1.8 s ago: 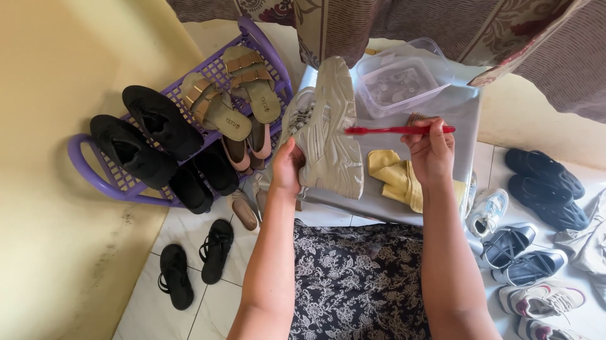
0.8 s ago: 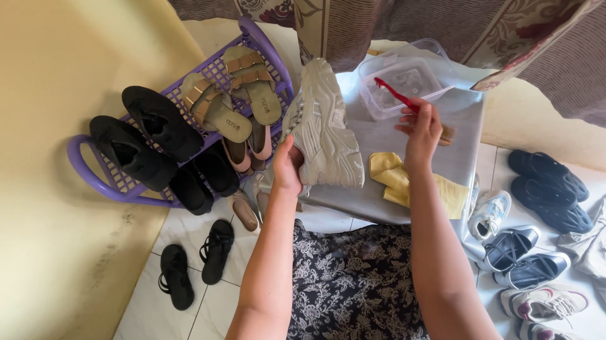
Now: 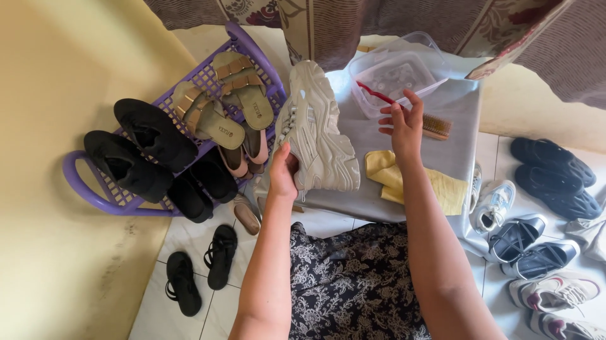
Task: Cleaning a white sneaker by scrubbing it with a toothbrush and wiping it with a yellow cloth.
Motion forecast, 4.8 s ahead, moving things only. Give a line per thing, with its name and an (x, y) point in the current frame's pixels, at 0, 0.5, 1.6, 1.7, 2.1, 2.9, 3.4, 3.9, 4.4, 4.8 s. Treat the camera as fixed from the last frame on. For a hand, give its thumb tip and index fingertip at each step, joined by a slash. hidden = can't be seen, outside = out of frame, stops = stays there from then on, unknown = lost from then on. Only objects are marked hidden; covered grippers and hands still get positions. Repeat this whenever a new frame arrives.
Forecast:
chunky white sneaker: (317, 129) (303, 117) (333, 117) (332, 115) (317, 113) (286, 113) (304, 111) (317, 109) (330, 104) (338, 105)
red toothbrush: (381, 96) (344, 117) stops
yellow cloth: (400, 181) (400, 181) (367, 166) (360, 161) (351, 165) (355, 170) (351, 143) (353, 142) (370, 142) (368, 146)
left hand: (283, 146)/(300, 134) (291, 149)/(296, 143) (339, 157)/(322, 179) (340, 155)/(323, 179) (334, 152)/(321, 175) (300, 138)/(302, 164) (321, 142)/(318, 163) (334, 144)/(327, 168) (341, 150)/(329, 173) (343, 150)/(326, 173)
right hand: (398, 105)/(404, 93) (426, 110)/(427, 114) (367, 155)/(377, 112) (360, 162)/(363, 120) (354, 174)/(339, 137) (368, 175)/(344, 155) (370, 160)/(353, 135) (374, 160)/(349, 135) (388, 151)/(365, 135) (374, 155)/(366, 144)

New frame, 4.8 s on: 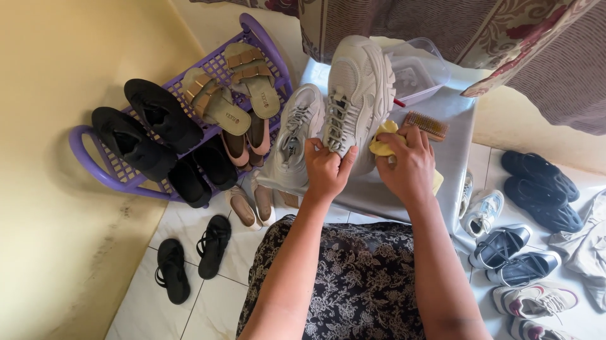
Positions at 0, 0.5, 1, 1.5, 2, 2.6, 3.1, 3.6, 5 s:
chunky white sneaker: (358, 100) (358, 98) (354, 95) (367, 103) (368, 99) (360, 102) (370, 103) stops
yellow cloth: (384, 143) (384, 170) (386, 167) (393, 167) (389, 151) (401, 151) (395, 147) (391, 156) (395, 154)
right hand: (386, 152)/(380, 141) (382, 146)/(379, 136) (392, 143)/(388, 133) (396, 139)/(394, 132) (390, 143)/(392, 135) (410, 138)/(409, 128) (396, 141)/(399, 130) (396, 141)/(392, 131) (401, 138)/(403, 121)

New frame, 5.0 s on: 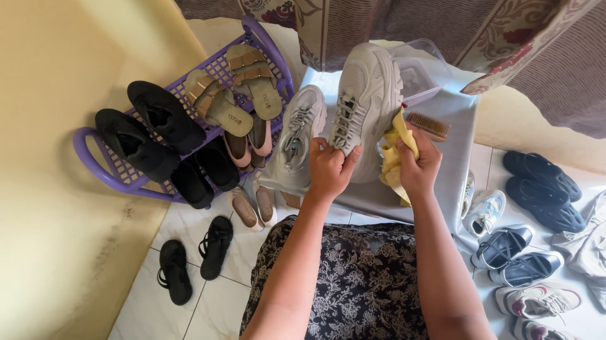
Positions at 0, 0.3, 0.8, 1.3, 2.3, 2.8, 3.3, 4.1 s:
chunky white sneaker: (367, 106) (364, 103) (352, 103) (321, 100) (324, 103) (298, 116) (336, 101) (316, 106)
yellow cloth: (395, 155) (391, 154) (379, 159) (376, 165) (371, 165) (380, 162) (380, 150) (380, 156)
left hand: (364, 147)/(343, 167) (362, 148)/(342, 166) (355, 145)/(337, 166) (331, 136)/(324, 159) (337, 137)/(333, 161) (296, 144)/(301, 142) (348, 140)/(340, 161) (324, 136)/(321, 154)
right hand: (401, 139)/(403, 122) (398, 139)/(400, 121) (380, 153)/(376, 133) (376, 167)/(362, 149) (372, 173)/(357, 149) (377, 160)/(369, 139) (381, 151)/(383, 126) (381, 157)/(372, 136)

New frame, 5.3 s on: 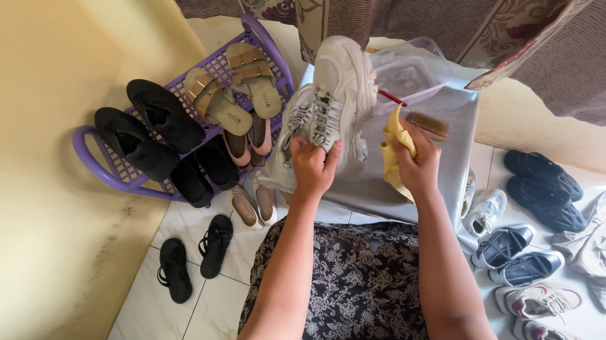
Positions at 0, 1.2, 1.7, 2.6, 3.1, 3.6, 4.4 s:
chunky white sneaker: (341, 102) (339, 99) (314, 107) (299, 115) (300, 104) stops
yellow cloth: (395, 152) (379, 164) (395, 164) (391, 157) (361, 154) (358, 153) (354, 152)
left hand: (345, 140)/(327, 162) (342, 140)/(329, 163) (315, 137)/(317, 149) (295, 140)/(299, 139) (316, 130)/(318, 160) (319, 132)/(319, 159) (308, 136)/(315, 154)
right hand: (397, 142)/(397, 122) (378, 165)/(366, 144) (393, 159)/(388, 140) (390, 160)/(382, 139) (357, 154)/(348, 143) (350, 155)/(345, 145) (351, 164)/(350, 139)

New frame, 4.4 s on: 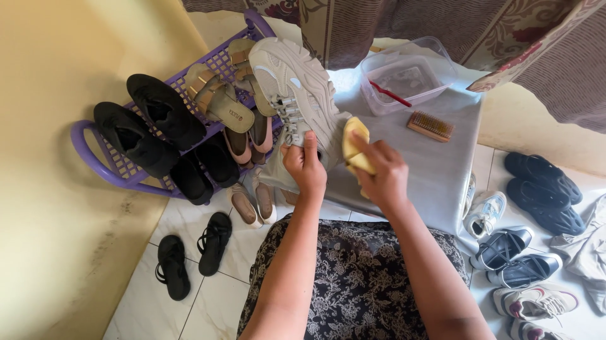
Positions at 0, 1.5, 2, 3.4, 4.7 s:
chunky white sneaker: (299, 102) (333, 98) (324, 98) (297, 106) (301, 96)
yellow cloth: (357, 151) (381, 162) (376, 162) (361, 162) (360, 156)
left hand: (310, 134)/(317, 152) (344, 140)/(336, 164) (341, 135)/(336, 159) (301, 141)/(305, 138) (311, 143)/(314, 145)
right hand: (354, 163)/(353, 137) (396, 136)/(397, 147) (382, 140)/(381, 152) (357, 160)/(355, 139) (372, 153)/(362, 139)

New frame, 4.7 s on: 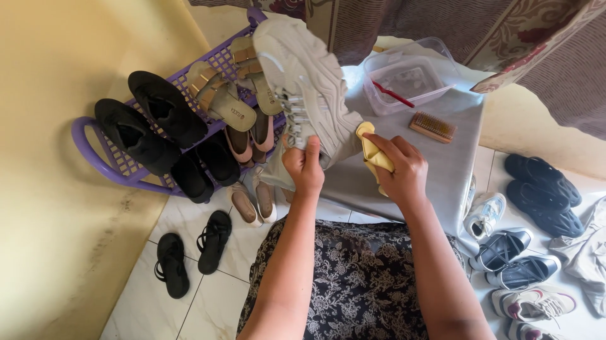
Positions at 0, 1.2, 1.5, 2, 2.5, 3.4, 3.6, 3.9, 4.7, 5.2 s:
chunky white sneaker: (306, 92) (323, 94) (332, 106) (324, 103) (305, 102) (362, 139) (370, 134) (405, 117) (353, 92) (330, 92)
yellow cloth: (375, 154) (379, 158) (393, 149) (370, 169) (401, 180) stops
left hand: (315, 140)/(317, 142) (326, 133)/(316, 156) (330, 139)/(317, 161) (329, 134)/(316, 158) (299, 138)/(301, 159) (333, 160)/(326, 170) (338, 152)/(322, 161) (337, 132)/(318, 122) (299, 126)/(296, 121) (300, 132)/(293, 126)
right hand: (376, 151)/(367, 136) (376, 157)/(369, 138) (395, 142)/(401, 116) (366, 177)/(353, 150) (361, 170)/(376, 134) (388, 154)/(400, 111) (392, 155)/(411, 111) (435, 138)/(429, 125) (429, 117)/(441, 104) (400, 108)/(403, 100)

